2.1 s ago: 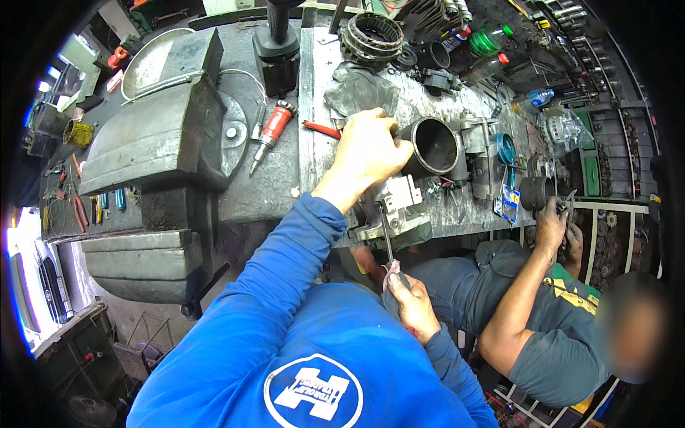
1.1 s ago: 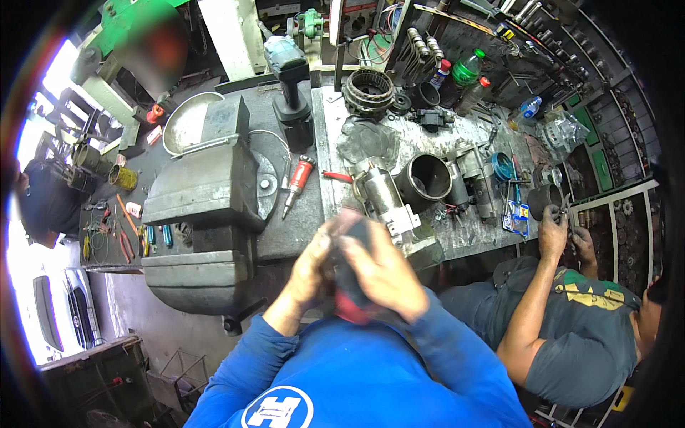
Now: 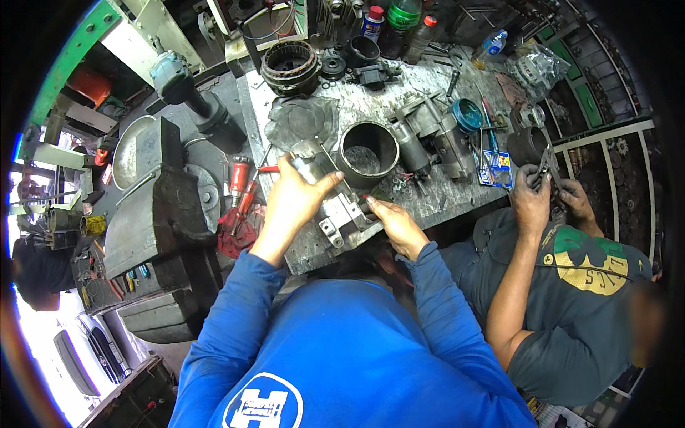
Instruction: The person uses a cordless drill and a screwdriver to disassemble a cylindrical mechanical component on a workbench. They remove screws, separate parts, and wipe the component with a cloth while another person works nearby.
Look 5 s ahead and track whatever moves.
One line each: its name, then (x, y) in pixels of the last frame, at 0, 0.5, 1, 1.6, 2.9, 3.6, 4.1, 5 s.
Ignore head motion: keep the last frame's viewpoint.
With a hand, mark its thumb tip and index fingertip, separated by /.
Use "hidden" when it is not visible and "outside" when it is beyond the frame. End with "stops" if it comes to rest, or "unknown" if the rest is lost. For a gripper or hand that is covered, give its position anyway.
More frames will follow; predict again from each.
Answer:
large starter motor with solenoid: (330, 195) (305, 198) (296, 197) (390, 111) (380, 115) stops
dirty green cloth: hidden (387, 224) (387, 224) (387, 224) (387, 224) (387, 224) (387, 224) (342, 218)
left hand: (335, 180)/(284, 157) (290, 193)/(274, 170) (290, 203)/(256, 167) (361, 152)/(336, 79) (352, 154)/(319, 83) (310, 211)/(303, 197) (319, 219)/(311, 202) (305, 223)/(305, 216)
right hand: (367, 199)/(359, 206) (340, 193)/(334, 197) (307, 208)/(312, 183) (444, 112)/(401, 83) (417, 124)/(410, 99) (384, 228)/(386, 219) (396, 214)/(405, 203) (408, 213)/(418, 202)

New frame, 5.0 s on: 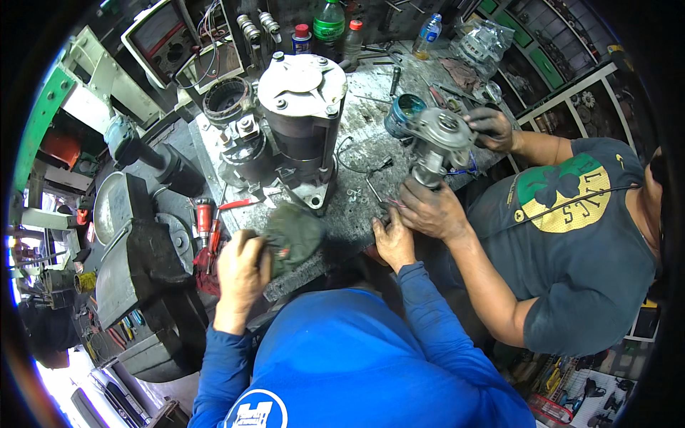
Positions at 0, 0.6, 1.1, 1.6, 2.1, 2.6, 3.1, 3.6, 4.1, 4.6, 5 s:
dirty green cloth: (291, 235) (256, 235) stops
short black wire with plastic connector: (353, 168) (339, 154) (313, 191) (279, 245) (252, 249) (241, 244) (228, 211) (247, 162) (251, 192) (250, 195) (251, 187)
left hand: (270, 249)/(267, 242) (284, 259)/(281, 243) (310, 265)/(306, 236) (290, 255)/(284, 246) (252, 256)/(249, 256) (250, 244)/(236, 241) (231, 220)/(229, 207) (234, 162)/(244, 154) (251, 198)/(255, 185) (246, 204)/(249, 192) (246, 195)/(249, 180)
right hand: (373, 219)/(381, 206) (350, 144)/(346, 133) (377, 192)/(376, 181) (369, 195)/(368, 187) (383, 194)/(381, 189) (368, 203)/(373, 196) (363, 213)/(359, 207) (283, 182)/(279, 165) (278, 211)/(280, 199) (271, 205)/(279, 193) (263, 194)/(266, 187)

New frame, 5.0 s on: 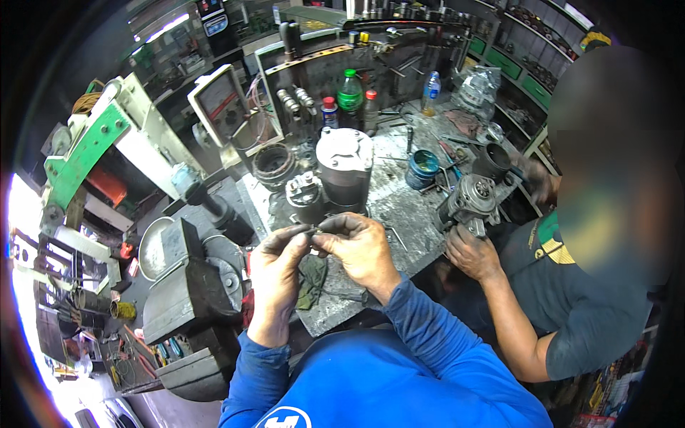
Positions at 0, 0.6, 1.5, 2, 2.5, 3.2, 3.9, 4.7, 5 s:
short black wire with plastic connector: (304, 233) (301, 213) (303, 212) (294, 208) (293, 206) (303, 210) (303, 206) (273, 248) (275, 242)
small metal screw: (314, 230) (309, 209) (305, 207) (303, 206) (302, 201) (310, 206) (310, 200) hidden hidden
left hand: (301, 238)/(303, 227) (301, 216)/(299, 208) (304, 212)/(299, 204) (293, 209)/(289, 205) (292, 210)/(290, 206) (303, 214)/(299, 208) (307, 211)/(300, 206) (309, 199)/(304, 183) (314, 194)/(305, 181)
right hand: (314, 237)/(317, 232) (317, 215)/(321, 207) (318, 216)/(322, 208) (313, 218)/(320, 217) (308, 222)/(315, 220) (315, 216)/(318, 211) (314, 211)/(305, 222) (319, 207)/(305, 210) (313, 208)/(302, 216)

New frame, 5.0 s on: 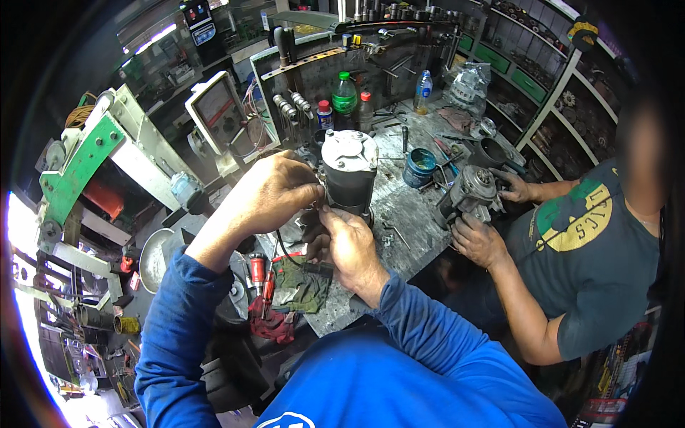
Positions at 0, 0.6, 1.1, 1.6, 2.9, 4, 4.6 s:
short black wire with plastic connector: (283, 246) (282, 249) (285, 233) (277, 241) (293, 210) (295, 216) (285, 243)
left hand: (319, 196)/(309, 184) (314, 193)/(308, 188) (327, 188)/(313, 173) (321, 198)/(311, 184) (311, 210)/(308, 196) (316, 216)/(312, 200) (311, 214)/(309, 199)
right hand: (318, 211)/(307, 219) (318, 213)/(333, 212) stops

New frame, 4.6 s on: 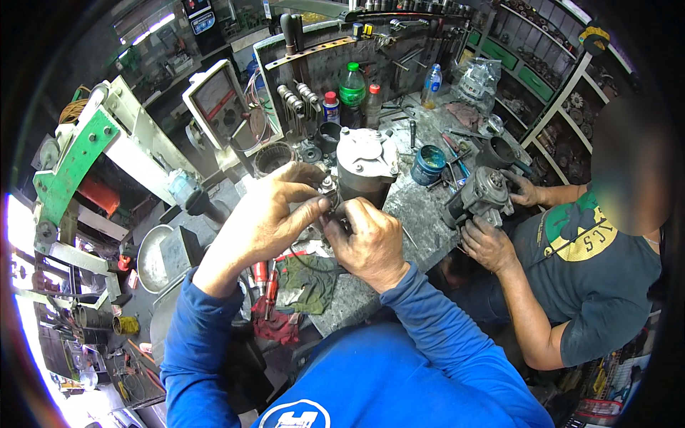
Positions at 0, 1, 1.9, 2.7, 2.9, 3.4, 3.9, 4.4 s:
short black wire with plastic connector: (294, 250) (320, 226) (322, 222) (357, 258) stops
slim dark socket driver: (413, 133) (413, 133) (413, 133) (413, 133) (413, 126) (409, 106) (400, 70) (412, 270)
left hand: (322, 219)/(320, 202) (315, 233)/(311, 178) (310, 235)/(309, 180) (310, 247)/(311, 185) (312, 249)/(304, 193) (311, 256)/(299, 203) (317, 222)/(308, 176) (326, 219)/(319, 163)
right hand: (331, 219)/(342, 217) (335, 220)/(344, 217) (330, 211)/(329, 227) (418, 135)/(421, 135) (404, 139)/(407, 139) (402, 137)/(406, 137) (399, 87)/(403, 79) (405, 286)/(408, 250)

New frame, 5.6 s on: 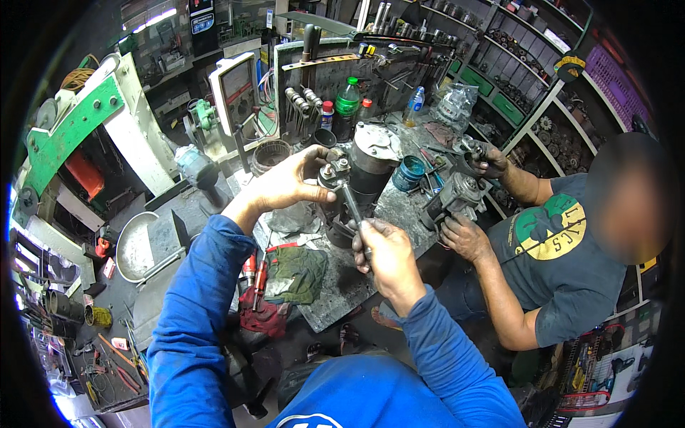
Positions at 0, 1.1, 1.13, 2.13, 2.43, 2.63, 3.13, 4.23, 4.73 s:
red and dark rag: (262, 314) (262, 314) (262, 314) (296, 293) (291, 294) (280, 299) (269, 306) stops
slim dark socket driver: (354, 212) (395, 219) (395, 218) (389, 218) stops
left hand: (335, 203)/(339, 161) (328, 188)/(313, 168) (330, 187)/(315, 169) (345, 181)/(336, 162) (342, 181)/(333, 160) (334, 176)/(320, 159) (299, 160)/(290, 151) (304, 220)/(299, 193) (310, 219)/(304, 192)
right hand: (363, 223)/(350, 226) (397, 223)/(403, 213) (398, 226)/(404, 217) (307, 280)/(299, 273) (307, 282)/(300, 275) (298, 291)/(284, 281) (294, 296)/(286, 285) (401, 190)/(404, 193) (410, 180)/(420, 183)

